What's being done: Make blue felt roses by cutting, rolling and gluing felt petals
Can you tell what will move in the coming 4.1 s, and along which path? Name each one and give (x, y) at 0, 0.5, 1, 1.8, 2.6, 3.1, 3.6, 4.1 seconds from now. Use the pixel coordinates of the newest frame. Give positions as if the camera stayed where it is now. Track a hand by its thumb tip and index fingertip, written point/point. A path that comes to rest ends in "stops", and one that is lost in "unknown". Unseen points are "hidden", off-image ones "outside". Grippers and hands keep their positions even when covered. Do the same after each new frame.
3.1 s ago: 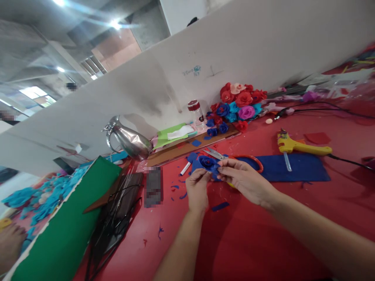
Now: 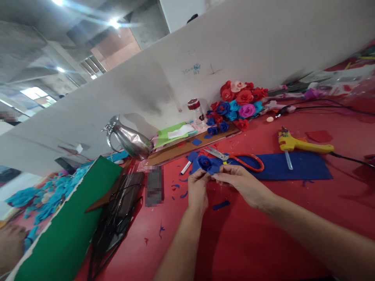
blue felt rose: (206, 165) (210, 164) (214, 165) (215, 164) (219, 168) (214, 167) (219, 172) (215, 168)
left hand: (214, 171)/(212, 175) (219, 175)/(215, 175) (220, 178)/(214, 178) (219, 175)/(215, 180) (218, 172)/(215, 174) (216, 178)/(213, 176) (222, 180)/(214, 181) (215, 174)/(212, 175)
right hand: (212, 176)/(219, 181) (221, 171)/(218, 168) (224, 171)/(221, 172) (224, 157)/(222, 158) (224, 160)/(225, 166) (220, 167)/(223, 167) (219, 167)/(219, 168) (221, 167)/(223, 167)

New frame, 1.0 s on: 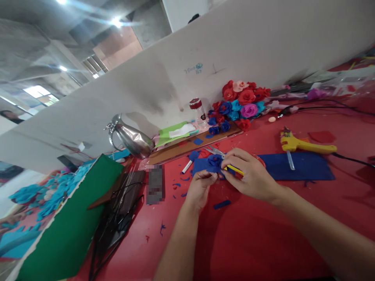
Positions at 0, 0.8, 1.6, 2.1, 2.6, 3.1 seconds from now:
blue felt rose: (215, 164) (216, 163) (221, 167) (216, 166) (220, 171) (216, 167)
right hand: (225, 170)/(222, 171) (226, 156)/(224, 158) (226, 159)/(227, 165) (221, 166)/(224, 166) (221, 166)/(221, 167) (222, 166)/(225, 166)

